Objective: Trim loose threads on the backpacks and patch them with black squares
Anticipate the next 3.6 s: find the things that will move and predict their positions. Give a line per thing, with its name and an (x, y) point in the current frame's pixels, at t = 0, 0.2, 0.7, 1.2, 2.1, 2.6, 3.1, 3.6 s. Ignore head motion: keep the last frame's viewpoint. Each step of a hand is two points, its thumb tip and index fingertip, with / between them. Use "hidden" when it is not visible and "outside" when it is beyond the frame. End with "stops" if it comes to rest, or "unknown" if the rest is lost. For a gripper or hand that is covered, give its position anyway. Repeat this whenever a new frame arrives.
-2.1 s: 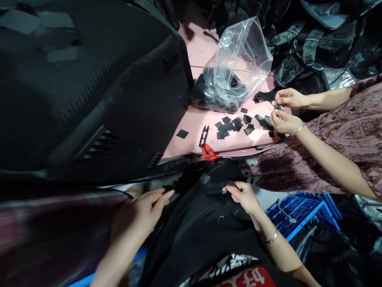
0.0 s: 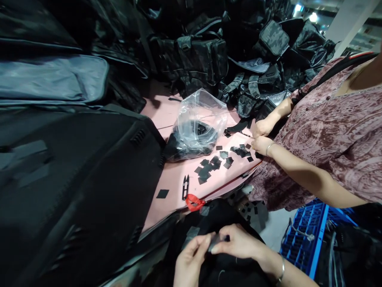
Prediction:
small stack of black squares: (223, 237) (221, 227) (223, 228) (226, 231) (228, 237) (230, 232) (222, 229) (224, 243)
black square patch: (213, 242) (203, 238) (201, 235) (200, 232) (205, 253) hidden hidden hidden
left hand: (211, 238)/(212, 243) (201, 236)/(202, 236) (209, 239)/(208, 239) (199, 235)/(197, 231) (217, 242)/(219, 241) (198, 245)/(192, 229) (207, 260)/(193, 232) (214, 243)/(214, 253)
right hand: (214, 250)/(217, 251) (223, 230)/(218, 236) (224, 222)/(226, 238) (225, 234)/(221, 231) (217, 247)/(225, 251) (222, 234)/(222, 246) (219, 237)/(217, 220) (216, 261)/(213, 228)

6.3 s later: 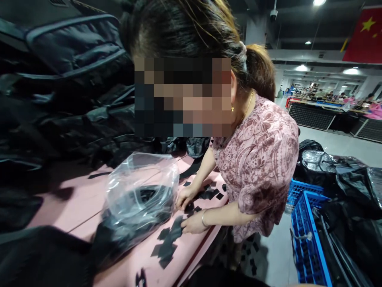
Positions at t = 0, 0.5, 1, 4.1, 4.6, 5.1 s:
right hand: (185, 241)/(183, 246) outside outside outside outside outside

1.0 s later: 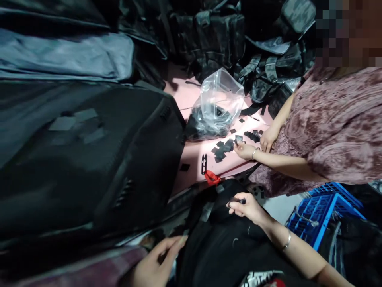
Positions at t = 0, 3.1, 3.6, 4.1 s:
small stack of black squares: (236, 202) (241, 203) (230, 209) (231, 206)
right hand: (228, 204)/(229, 207) (232, 204)/(236, 207) (223, 214)/(222, 216) (222, 210)/(224, 212)

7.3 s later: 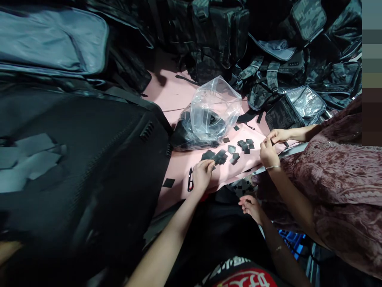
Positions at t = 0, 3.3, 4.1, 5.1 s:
left hand: (214, 163)/(216, 164) (202, 221)/(196, 230) (203, 225)/(201, 214) (207, 219)/(208, 225)
right hand: (243, 199)/(239, 201) (240, 202)/(242, 213) (200, 219)/(208, 216) (225, 207)/(224, 208)

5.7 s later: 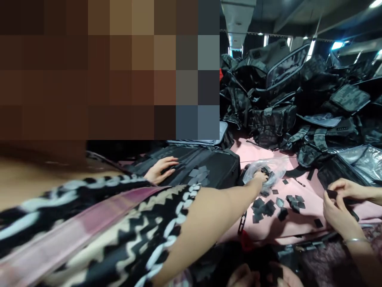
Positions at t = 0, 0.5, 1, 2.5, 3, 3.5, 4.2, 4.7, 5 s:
black square patch: hidden (277, 278) (280, 278) (283, 268) (285, 273) (286, 268) (289, 278) (292, 280) (292, 281)
right hand: (315, 216)/(311, 216) (276, 285)/(272, 253) outside unknown

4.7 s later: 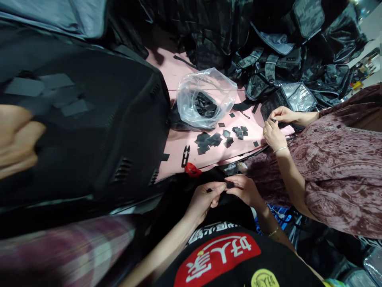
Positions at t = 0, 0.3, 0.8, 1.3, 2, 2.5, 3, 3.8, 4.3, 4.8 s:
black square patch: (229, 185) (229, 186) (228, 188) (223, 185) (223, 181) (221, 182) (222, 183) (222, 183) (209, 187) (207, 181)
left hand: (226, 185)/(226, 188) (225, 187)/(225, 188) (224, 187)/(224, 189) (220, 185)/(219, 188) (218, 185)/(217, 187) (221, 183)/(218, 189) (221, 185)/(217, 191) (219, 184)/(217, 185) (209, 184)/(205, 186) (207, 180)/(203, 181)
right hand: (227, 188)/(224, 180) (227, 191)/(224, 181) (226, 192)/(222, 183) (223, 189)/(221, 177) (229, 175)/(224, 179) (225, 180)/(216, 180) (224, 178)/(221, 178) (220, 182)/(219, 179) (239, 162)/(238, 167) (232, 169)/(225, 185)

